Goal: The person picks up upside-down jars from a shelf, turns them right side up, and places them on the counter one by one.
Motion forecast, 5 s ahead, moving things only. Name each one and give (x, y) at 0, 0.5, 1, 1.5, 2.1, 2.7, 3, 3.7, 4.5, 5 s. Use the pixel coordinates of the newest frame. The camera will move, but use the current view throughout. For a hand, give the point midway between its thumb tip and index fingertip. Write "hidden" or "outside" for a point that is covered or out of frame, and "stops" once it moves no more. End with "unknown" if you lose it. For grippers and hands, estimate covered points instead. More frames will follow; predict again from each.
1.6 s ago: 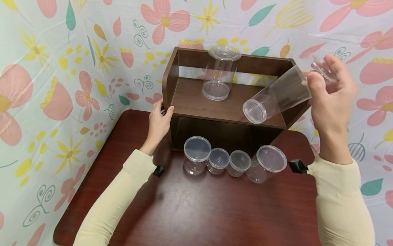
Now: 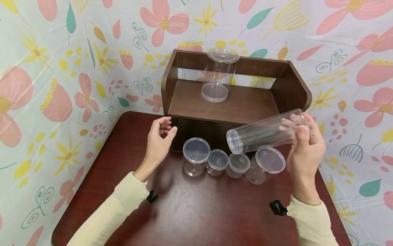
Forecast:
tall narrow clear plastic jar: (265, 133) (249, 140) (233, 144) (223, 145) (218, 146) (213, 141) (205, 136) (184, 124) (166, 125) (155, 124)
left hand: (180, 123) (194, 136) (202, 145) (205, 151) (203, 151) (195, 145) (185, 137) (162, 124) (148, 121) (141, 119)
right hand: (306, 118) (287, 128) (270, 132) (260, 133) (253, 135) (269, 133) (292, 130) (298, 120) (291, 123) (291, 123)

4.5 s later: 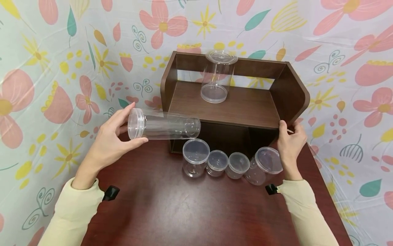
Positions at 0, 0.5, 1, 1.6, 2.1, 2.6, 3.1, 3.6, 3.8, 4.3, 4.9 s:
tall narrow clear plastic jar: (165, 126) (154, 125) (151, 131) (161, 143) (167, 151) (171, 154) (173, 155) stops
left hand: (147, 122) (141, 120) (146, 124) (161, 134) (170, 140) (176, 145) (179, 146) (181, 146) (182, 146) (180, 132) (198, 99)

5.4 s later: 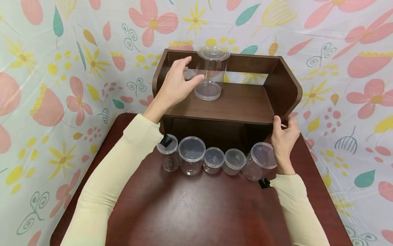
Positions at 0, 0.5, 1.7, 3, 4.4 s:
large wide clear plastic jar: (211, 73) (211, 73) (214, 73) (202, 90) (186, 108)
left hand: (203, 66) (209, 53) (220, 52) (197, 69) (173, 91)

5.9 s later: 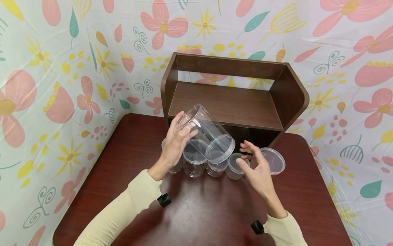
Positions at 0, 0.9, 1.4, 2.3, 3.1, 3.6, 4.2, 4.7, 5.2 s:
large wide clear plastic jar: (207, 134) (212, 144) (214, 145) (225, 145) (253, 145) (279, 143) (313, 145) (336, 148) (334, 153)
left hand: (193, 119) (200, 127) (199, 130) (195, 126) (171, 113) (168, 108) (174, 106) stops
right hand: (247, 151) (233, 158) (232, 158) (248, 154) (280, 147) (308, 146) (348, 144) (375, 143) (366, 145)

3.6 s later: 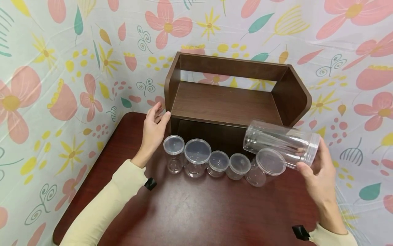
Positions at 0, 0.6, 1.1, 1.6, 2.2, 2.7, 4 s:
large wide clear plastic jar: (281, 144) (315, 147) (337, 150) (335, 155) (314, 159) (303, 166) hidden
right hand: (310, 148) (350, 146) (376, 146) (367, 148) (337, 153) (322, 160) unknown

